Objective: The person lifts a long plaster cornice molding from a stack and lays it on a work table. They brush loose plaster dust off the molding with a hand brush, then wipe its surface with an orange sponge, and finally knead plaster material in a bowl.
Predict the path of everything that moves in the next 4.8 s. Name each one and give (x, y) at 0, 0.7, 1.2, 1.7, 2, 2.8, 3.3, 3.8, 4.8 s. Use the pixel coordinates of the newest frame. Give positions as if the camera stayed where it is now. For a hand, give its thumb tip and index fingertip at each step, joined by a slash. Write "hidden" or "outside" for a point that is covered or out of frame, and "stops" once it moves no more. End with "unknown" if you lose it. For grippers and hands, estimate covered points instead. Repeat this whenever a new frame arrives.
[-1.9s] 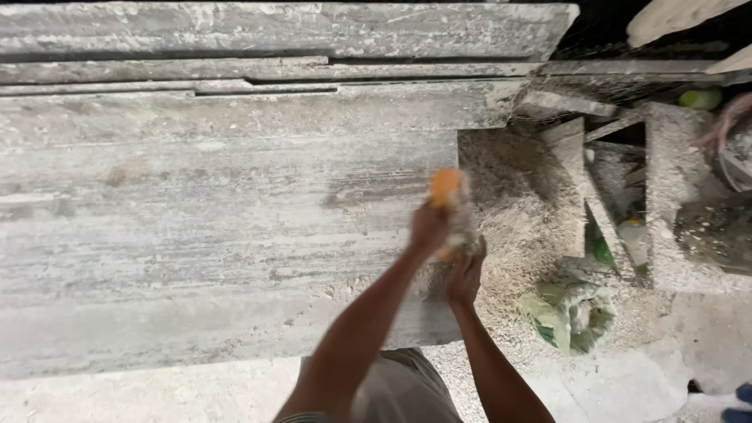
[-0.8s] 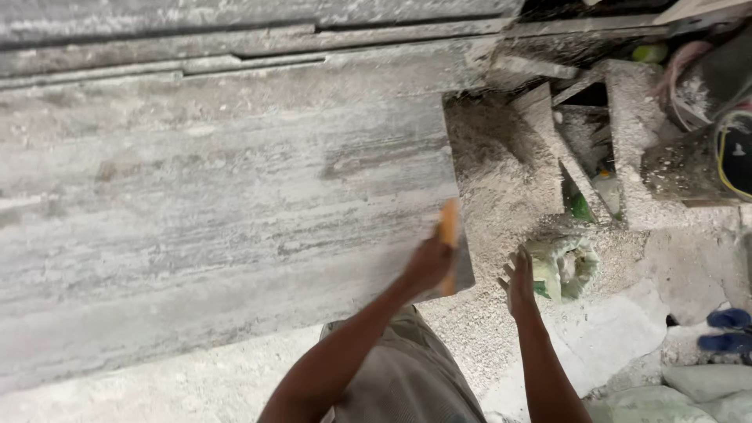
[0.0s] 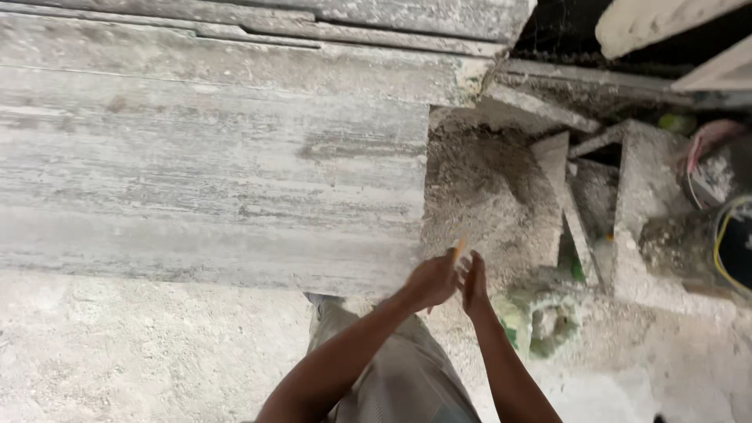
orange plastic scraper: (455, 261) (314, 313) (244, 330) (25, 408) outside outside outside outside outside
left hand: (452, 271)/(448, 261) (309, 312)/(304, 304) (259, 315)/(258, 303) (78, 364)/(102, 348) outside outside outside outside outside
right hand: (475, 243)/(461, 240) (424, 177)/(427, 185) (436, 180)/(442, 182) (160, 273)/(159, 288) (20, 297)/(25, 325) outside outside outside outside

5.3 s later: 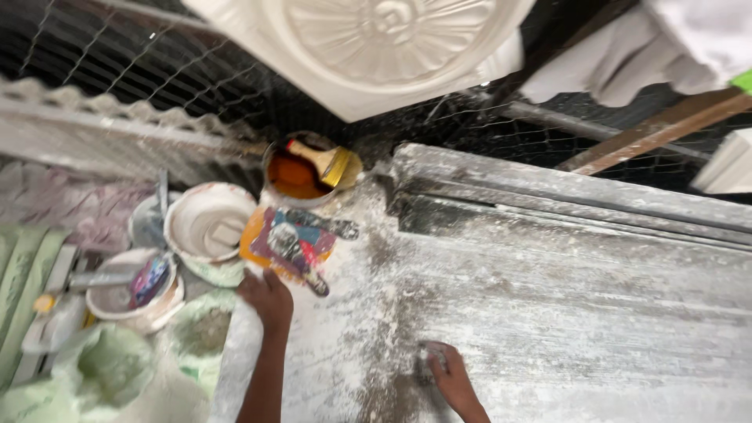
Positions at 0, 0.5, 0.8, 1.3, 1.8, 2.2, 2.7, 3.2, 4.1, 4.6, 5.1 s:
long dark green cornice mold: (576, 237) (609, 240) (621, 244) (649, 277) (620, 345) (656, 370) (628, 398) (608, 399) (610, 404) stops
left hand: (272, 268)/(251, 264) (439, 235)/(448, 208) (437, 225)/(443, 205) (427, 248)/(430, 241) (411, 378)/(419, 376) (377, 377)/(378, 370) (370, 388)/(374, 373) (385, 402)/(397, 382) (331, 361)/(308, 371) (334, 375)/(317, 386) (340, 375)/(323, 389)
right hand: (431, 353)/(432, 342) (456, 354)/(495, 338) (450, 354)/(488, 339) (447, 350)/(471, 330) (638, 361)/(623, 349) (609, 375)/(597, 373) (597, 406)/(584, 400) (590, 413)/(604, 422) (575, 416)/(584, 417) (575, 420)/outside outside

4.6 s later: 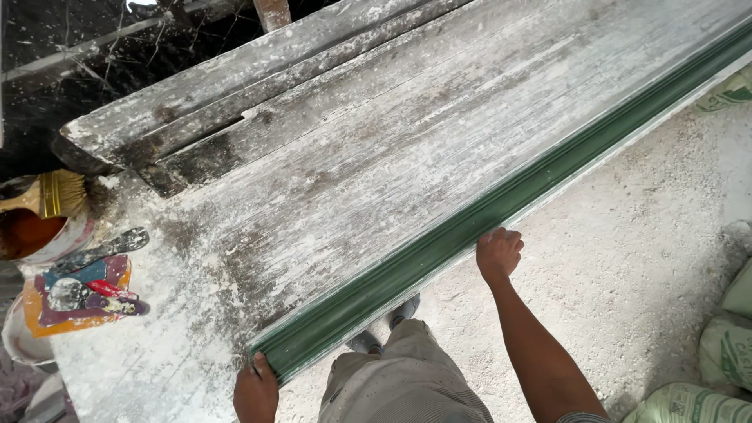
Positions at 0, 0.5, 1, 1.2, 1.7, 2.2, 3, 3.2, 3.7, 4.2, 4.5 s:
long dark green cornice mold: (499, 202) (494, 206) (504, 202) (505, 200) (510, 199) (497, 211) (471, 242) stops
long olive green cornice mold: (305, 94) (305, 94) (305, 94) (305, 94) (305, 94) (305, 94) (390, 58) (383, 65) (374, 77) (375, 91) (376, 92)
left hand: (259, 354)/(260, 371) (258, 352)/(259, 371) (255, 338)/(251, 355) (258, 333)/(250, 352) (267, 337)/(260, 364) (272, 339)/(254, 351) (263, 139)/(234, 130) (261, 128)/(237, 133) (256, 131)/(243, 134) (257, 131)/(249, 135) (262, 134)/(248, 139)
right hand: (486, 236)/(495, 234) (511, 254)/(520, 259) (486, 232)/(507, 224) (491, 228)/(511, 220) (492, 229)/(513, 221) (514, 206)/(522, 198) (444, 170)/(443, 165) (442, 172)/(442, 168) (402, 92)/(411, 88) (392, 62)/(394, 71) (391, 59)/(412, 67)

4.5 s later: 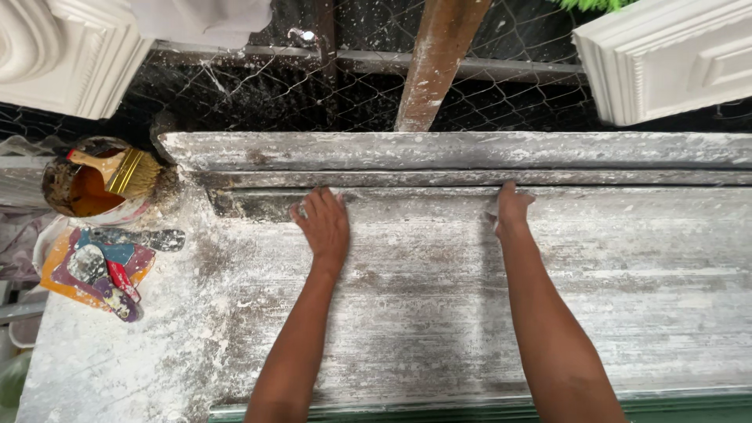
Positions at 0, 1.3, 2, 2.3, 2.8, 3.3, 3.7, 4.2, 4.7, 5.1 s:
long olive green cornice mold: (476, 203) (551, 293) (571, 329) (554, 332) (566, 336) (480, 328) (460, 328) (351, 319) stops
purple-handled putty knife: (103, 281) (103, 281) (103, 281) (103, 281) (103, 281) (103, 281) (103, 281) (103, 281) (102, 276) (96, 258)
left hand: (341, 196)/(326, 192) (305, 326)/(312, 314) (277, 363)/(283, 330) (322, 354)/(323, 314) (331, 366)/(321, 311) (238, 324)/(218, 328) (245, 330)/(239, 337) (215, 350)/(222, 349) (190, 285)/(187, 296) (189, 271)/(194, 273)
right hand: (509, 181)/(526, 195) (508, 296)/(501, 294) (488, 344)/(486, 342) (526, 333)/(517, 330) (528, 343)/(522, 362) (503, 346)/(532, 335) (494, 344)/(530, 331) (320, 359)/(325, 343) (244, 362)/(248, 361) (219, 336)/(223, 332)

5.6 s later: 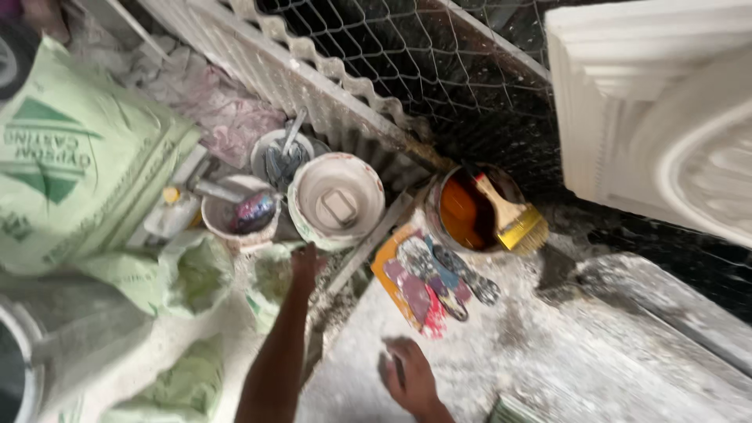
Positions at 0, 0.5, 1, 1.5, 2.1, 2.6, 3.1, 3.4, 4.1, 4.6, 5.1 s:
plaster-coated bowl: (336, 201) (333, 195) (305, 331) (377, 406) (389, 400) outside stops
small black plaster-caked scraper: (337, 208) (337, 208) (337, 208) (337, 208) (381, 311) (400, 329) (399, 323) (393, 322) (388, 334) (392, 315) (399, 310)
left hand: (315, 234)/(308, 237) (326, 229)/(327, 230) (295, 384)/(286, 358) (305, 412)/(283, 389) (316, 377)/(302, 343) outside/(375, 367) (382, 374)/(393, 342) (395, 381)/(388, 324) (391, 364)/(380, 333) (410, 408)/(379, 349) (363, 341)/(381, 332)
right hand: (389, 364)/(390, 347) (391, 370)/(393, 352) (422, 338)/(413, 316) (452, 380)/(466, 345) (377, 393)/(398, 340) (421, 400)/(426, 351) (429, 364)/(425, 344) (428, 377)/(412, 341) (418, 359)/(399, 347) (426, 365)/(389, 365) (413, 390)/(430, 342)

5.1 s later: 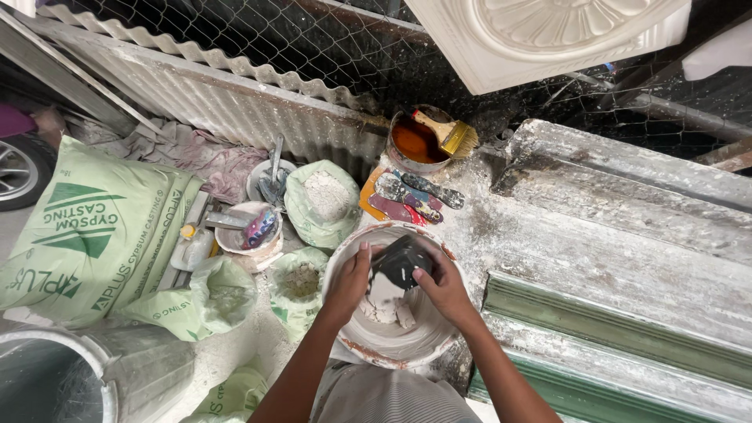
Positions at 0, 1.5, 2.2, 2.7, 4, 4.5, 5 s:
plaster-coated bowl: (394, 295) (394, 295) (394, 295) (392, 294) (446, 303) (419, 283) (418, 302)
small black plaster-caked scraper: (402, 262) (407, 277) (404, 282) (287, 266) (400, 221) hidden hidden
left hand: (364, 243)/(381, 247) (400, 282)/(400, 256) (398, 293)/(385, 269) (297, 246)/(288, 236) (372, 216)/(369, 218) (351, 274)/(366, 273) (356, 270)/(375, 268)
right hand: (414, 271)/(417, 238) (430, 266)/(426, 244) (428, 259)/(417, 248) (436, 264)/(431, 244) (509, 292)/(505, 274) (468, 281)/(459, 270) (450, 294)/(443, 281)

